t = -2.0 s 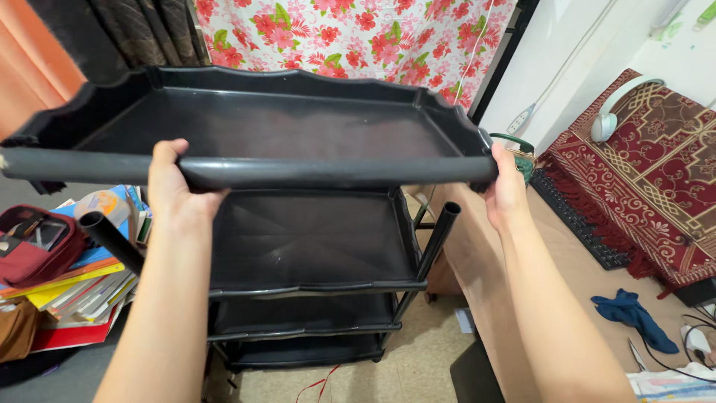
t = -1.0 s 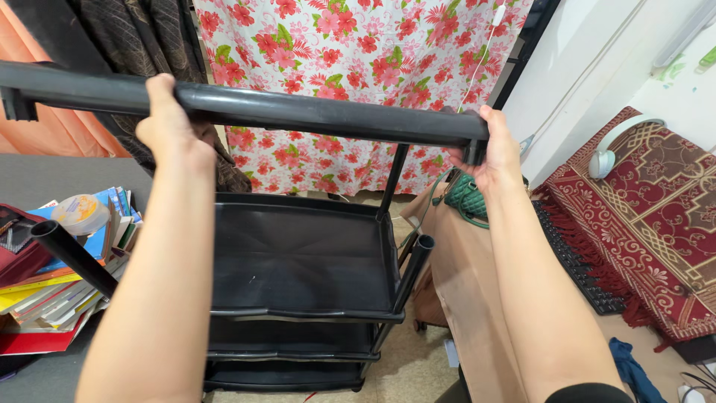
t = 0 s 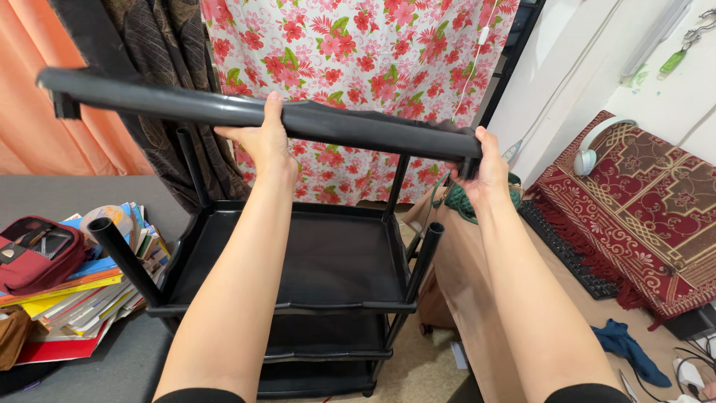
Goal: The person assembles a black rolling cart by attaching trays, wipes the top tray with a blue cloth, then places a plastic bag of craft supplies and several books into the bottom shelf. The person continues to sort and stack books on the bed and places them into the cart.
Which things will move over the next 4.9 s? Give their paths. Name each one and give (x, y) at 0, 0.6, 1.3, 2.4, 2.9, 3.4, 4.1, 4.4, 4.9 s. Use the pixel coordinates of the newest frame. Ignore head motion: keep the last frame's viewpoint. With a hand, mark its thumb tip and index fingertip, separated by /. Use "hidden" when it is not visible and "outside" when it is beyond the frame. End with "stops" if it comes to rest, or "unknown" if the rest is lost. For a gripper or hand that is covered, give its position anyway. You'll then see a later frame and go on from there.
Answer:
black plastic tray with wavy rim: (280, 119) (281, 120) (271, 109) (275, 140) (280, 168) (287, 172) (296, 168) (299, 169) (321, 164)
left hand: (277, 97)/(214, 124) (280, 97)/(218, 129) (279, 89)/(209, 113) (281, 134)/(221, 155) (266, 182)/(214, 187) (270, 190)/(228, 194) (267, 194)/(236, 194) (313, 190)/(291, 194) (387, 202)/(383, 205)
right hand: (482, 127)/(465, 137) (484, 133)/(462, 140) (484, 133)/(462, 138) (471, 155)/(451, 163) (447, 198)/(432, 205) (449, 199)/(425, 211) (443, 179)/(430, 181) (432, 189)/(423, 194) (411, 172)/(401, 168)

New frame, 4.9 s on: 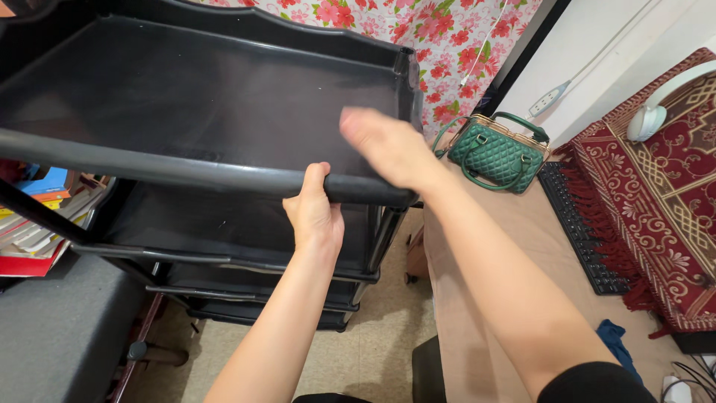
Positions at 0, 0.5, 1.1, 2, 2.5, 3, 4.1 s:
black plastic tray with wavy rim: (218, 101) (210, 113) (212, 118) (177, 109) (139, 131) (130, 133) (118, 137)
left hand: (325, 163)/(320, 167) (327, 184)/(322, 176) (81, 201)/(87, 196) outside/(26, 146) outside/(3, 210) outside outside/(12, 196)
right hand: (353, 126)/(351, 116) (341, 157)/(345, 161) (254, 182)/(264, 164) (98, 162)/(135, 179) (5, 249)/(19, 208) (2, 234)/outside outside

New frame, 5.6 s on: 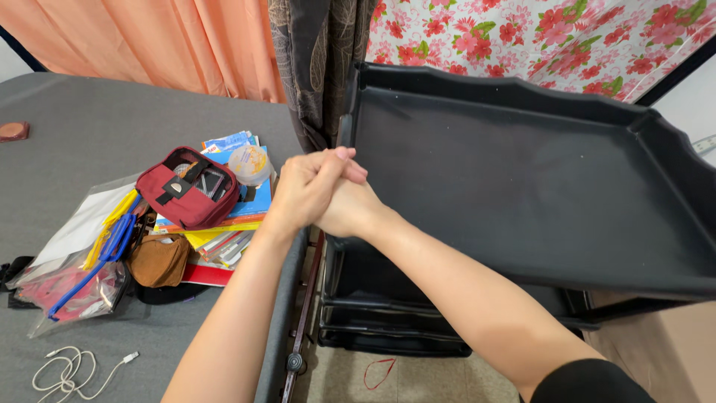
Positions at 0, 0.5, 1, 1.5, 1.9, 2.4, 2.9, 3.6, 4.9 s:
black plastic tray with wavy rim: (509, 179) (516, 182) (501, 174) (488, 172) (490, 181) (508, 208) (530, 236) (578, 253) (567, 228)
black tiered rolling cart: (408, 297) (408, 297) (442, 299) (436, 302) (458, 332) (510, 392) outside outside outside
left hand: (345, 149)/(359, 174) (319, 146)/(331, 141) (346, 154)/(332, 135) (338, 158)/(329, 123) (339, 173)/(337, 132) (350, 217)/(327, 170) (441, 291)/(374, 255) (427, 251)/(402, 239) (576, 352)/(479, 322)
right hand: (307, 198)/(301, 180) (331, 176)/(331, 158) (459, 197)/(468, 180) (524, 235)/(532, 255) (540, 243)/(548, 260) (568, 257)/(577, 269) (653, 257)/(632, 252) (653, 322)/(653, 289) (683, 284)/(695, 250)

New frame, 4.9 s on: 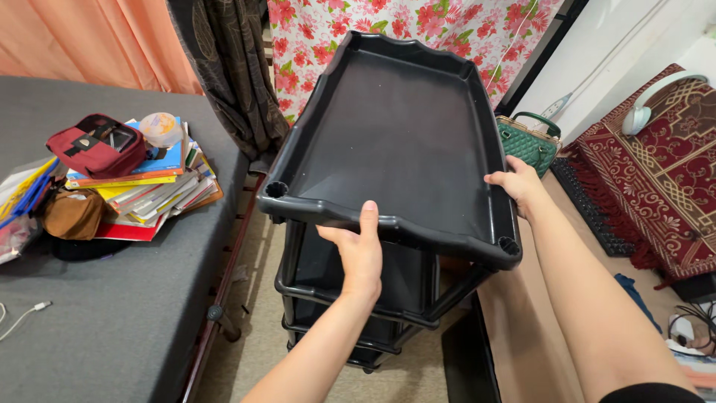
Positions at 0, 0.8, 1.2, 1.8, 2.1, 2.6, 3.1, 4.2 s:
black plastic tray with wavy rim: (397, 140) (376, 138) (360, 132) (351, 133) (355, 130) (355, 131) (345, 129) (343, 129)
black tiered rolling cart: (364, 280) (320, 284) (296, 277) (278, 273) (284, 269) (284, 269) (283, 262) (289, 264)
left hand: (371, 204)/(320, 205) (304, 235)/(291, 200) (302, 237)/(297, 194) (287, 237)/(281, 195) (288, 235)/(289, 209) (289, 237)/(288, 214) (310, 148)/(288, 115) (307, 183)/(280, 152)
right hand: (489, 180)/(503, 158) (298, 237)/(292, 188) (306, 217)/(306, 196) (303, 209)/(306, 190) (306, 211)/(308, 193) (302, 217)/(309, 197) (286, 99)/(289, 88) (331, 166)/(336, 169)

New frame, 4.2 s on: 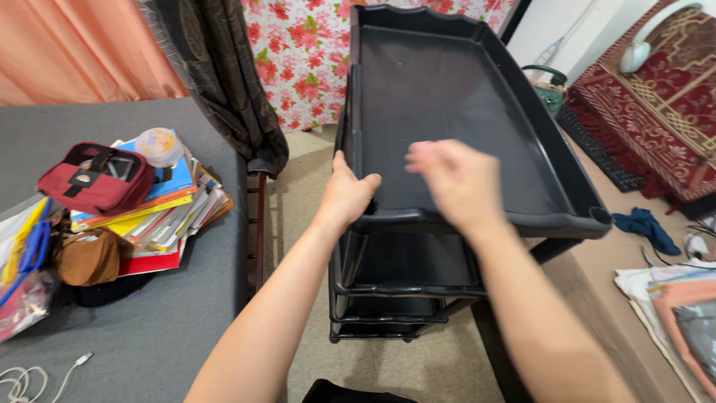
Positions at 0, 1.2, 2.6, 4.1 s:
black plastic tray with wavy rim: (442, 112) (461, 118) (471, 124) (446, 121)
black tiered rolling cart: (403, 266) (432, 265) (423, 270) (420, 257)
left hand: (377, 176)/(333, 148) (334, 159)/(347, 165) (362, 194)/(384, 219) (347, 189)/(309, 188)
right hand: (429, 154)/(423, 156) (474, 176)/(481, 182) (402, 181)/(422, 205) (542, 194)/(559, 175)

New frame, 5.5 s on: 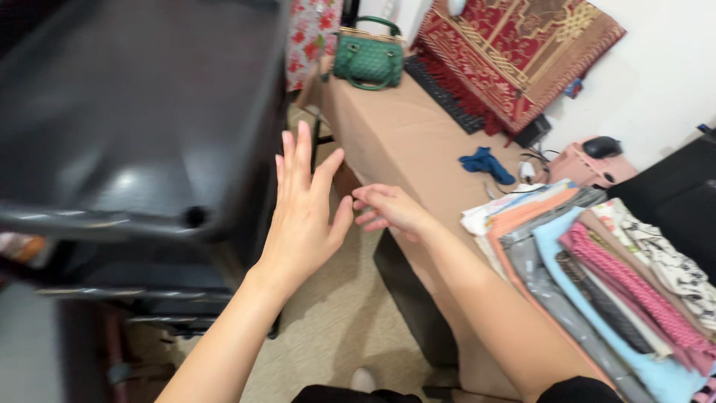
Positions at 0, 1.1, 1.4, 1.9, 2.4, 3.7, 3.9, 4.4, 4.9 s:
blue cloth: (486, 165) (483, 175) (502, 142) (422, 144) (406, 147) (248, 56) (138, 134) (224, 75) outside
left hand: (346, 202)/(337, 152) (400, 166)/(393, 157) (410, 146)/(404, 146) (427, 119)/(431, 122) (419, 120)/(414, 130) (61, 148)/outside (51, 138)/outside (86, 97)/(19, 60) (10, 58)/outside
right hand: (362, 192)/(353, 196) (468, 170)/(472, 163) (508, 117)/(514, 112) (434, 114)/(435, 104) (429, 113)/(421, 114) (220, 77)/(229, 56) (152, 149)/(125, 140) (221, 75)/(218, 62) outside

